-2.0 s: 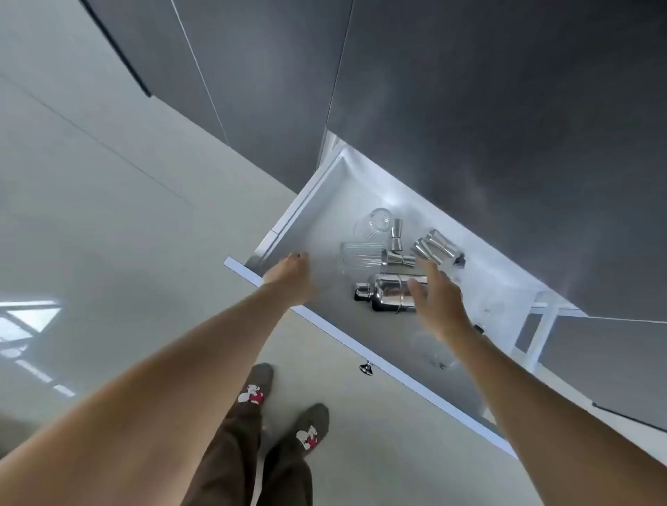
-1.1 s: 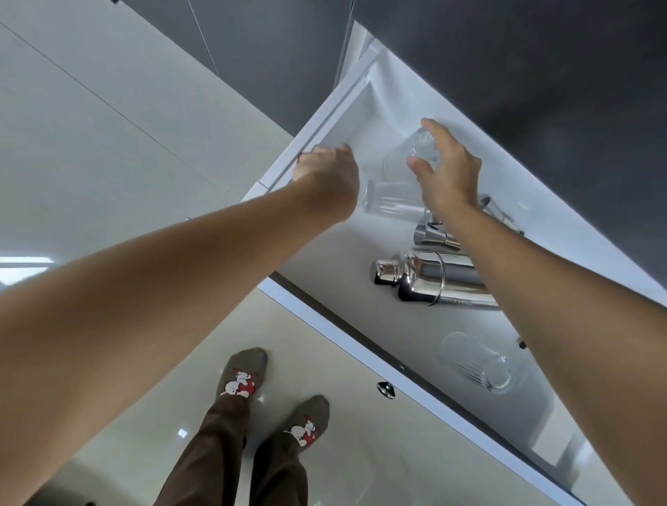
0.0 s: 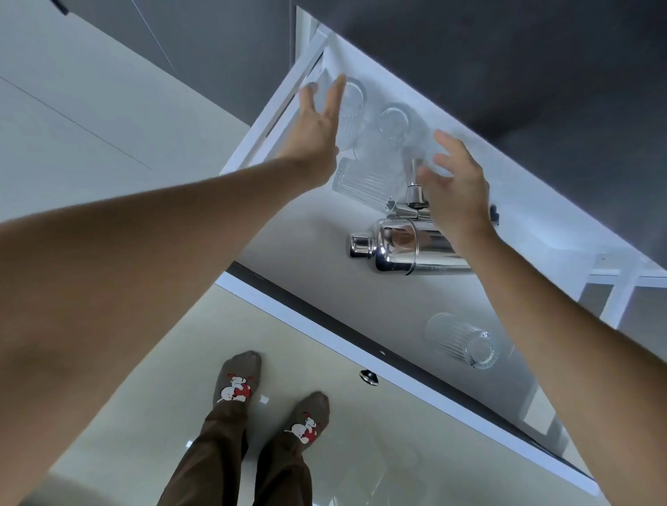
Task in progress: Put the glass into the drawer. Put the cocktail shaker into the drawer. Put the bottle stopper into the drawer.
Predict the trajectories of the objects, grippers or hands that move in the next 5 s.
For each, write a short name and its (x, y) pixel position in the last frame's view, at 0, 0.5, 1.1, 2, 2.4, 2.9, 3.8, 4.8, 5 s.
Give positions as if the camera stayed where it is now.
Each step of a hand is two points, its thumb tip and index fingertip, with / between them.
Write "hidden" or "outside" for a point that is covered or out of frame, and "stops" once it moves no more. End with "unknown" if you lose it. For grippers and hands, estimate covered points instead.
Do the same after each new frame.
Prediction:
ribbed clear glass with sticker: (365, 184) (384, 200) (345, 181) (331, 151) stops
ribbed clear glass: (462, 340) (460, 336) (489, 248) (357, 174) (372, 171) stops
steel cocktail shaker: (419, 247) (419, 247) (419, 247) (419, 247) (419, 247) (406, 273) (320, 283) (313, 216) (313, 216)
clear dropper bottle with black cap: (494, 217) (494, 217) (494, 217) (494, 217) (494, 217) (494, 217) (494, 217) (514, 249) (527, 248)
clear dropper bottle with black cap: (526, 299) (526, 299) (526, 299) (526, 299) (526, 299) (526, 299) (526, 299) (549, 305) (562, 296)
left hand: (322, 147)/(338, 79) (349, 205)/(361, 166) (330, 198)/(326, 148) (328, 165)/(328, 116) (351, 171)/(375, 128) (390, 247)/(389, 241) (351, 230)/(331, 237) (494, 256)/(510, 231) (513, 258)/(521, 247)
right hand: (422, 165)/(431, 136) (440, 352)/(461, 312) (466, 256)/(496, 227) (358, 183)/(371, 149) (442, 191)/(444, 197) (438, 270)/(438, 254) (401, 279)/(401, 271) (556, 303)/(557, 293) (554, 286)/(558, 282)

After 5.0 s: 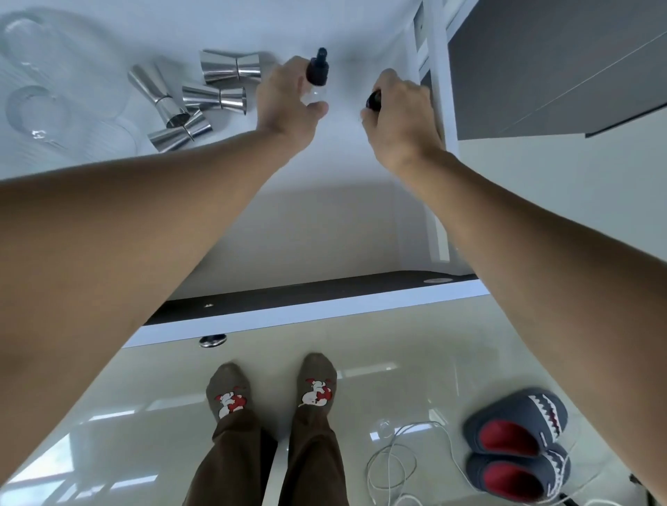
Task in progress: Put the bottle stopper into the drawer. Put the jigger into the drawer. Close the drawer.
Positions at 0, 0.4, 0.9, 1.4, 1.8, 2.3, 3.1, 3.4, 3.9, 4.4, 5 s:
clear dropper bottle with black cap: (316, 79) (326, 100) (304, 103) (304, 103) (304, 103) (304, 103) (304, 103) (304, 103) (304, 103) (304, 103) hidden
clear dropper bottle with black cap: (374, 103) (362, 96) (317, 103) (317, 103) (317, 103) (317, 103) (317, 103) (317, 103) (317, 103) (317, 103) hidden
steel jigger: (157, 95) (157, 95) (157, 95) (157, 95) (157, 95) (164, 84) (169, 76) (163, 78) (63, 48) (63, 48) hidden
steel jigger: (180, 133) (180, 133) (180, 133) (197, 133) (180, 129) stops
steel jigger: (215, 98) (215, 98) (215, 98) (217, 110) (223, 128) (212, 125) stops
steel jigger: (230, 67) (230, 67) (230, 67) (230, 67) (230, 67) (226, 68) (227, 69) (212, 74) (129, 43) (129, 43) hidden
white drawer with dark front and metal knob: (214, 172) (214, 172) (214, 172) (214, 172) (214, 172) (214, 172) (214, 172) (214, 172) (214, 172) (204, 158) (201, 86)
left hand: (318, 102)/(319, 83) (330, 126)/(325, 88) (192, 144)/(183, 115) (185, 143)/(180, 131) (194, 144)/(187, 130) (140, 116)/(179, 82) (189, 94)/(184, 72) (177, 100)/(176, 67) (82, 266)/(66, 234) (80, 300)/(17, 223) (74, 111)/outside
right hand: (373, 99)/(380, 92) (372, 100)/(381, 70) (274, 140)/(265, 123) (247, 123)/(247, 114) (237, 129)/(239, 111) (267, 58)/(236, 56) (240, 64)/(229, 47) (216, 76)/(214, 46) (278, 266)/(308, 238) (269, 278)/(307, 213) (255, 107)/(376, 72)

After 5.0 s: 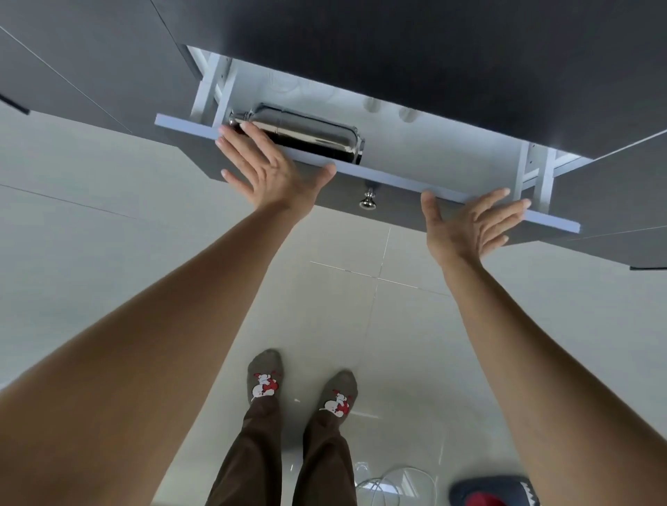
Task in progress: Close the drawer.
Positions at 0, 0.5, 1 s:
white drawer with dark front and metal knob: (370, 151) (380, 124) (383, 121)
left hand: (333, 163)/(242, 125) (338, 102)/(250, 80) (315, 115)/(263, 60)
right hand: (428, 190)/(506, 193) (446, 131)/(512, 157) (465, 158)/(522, 138)

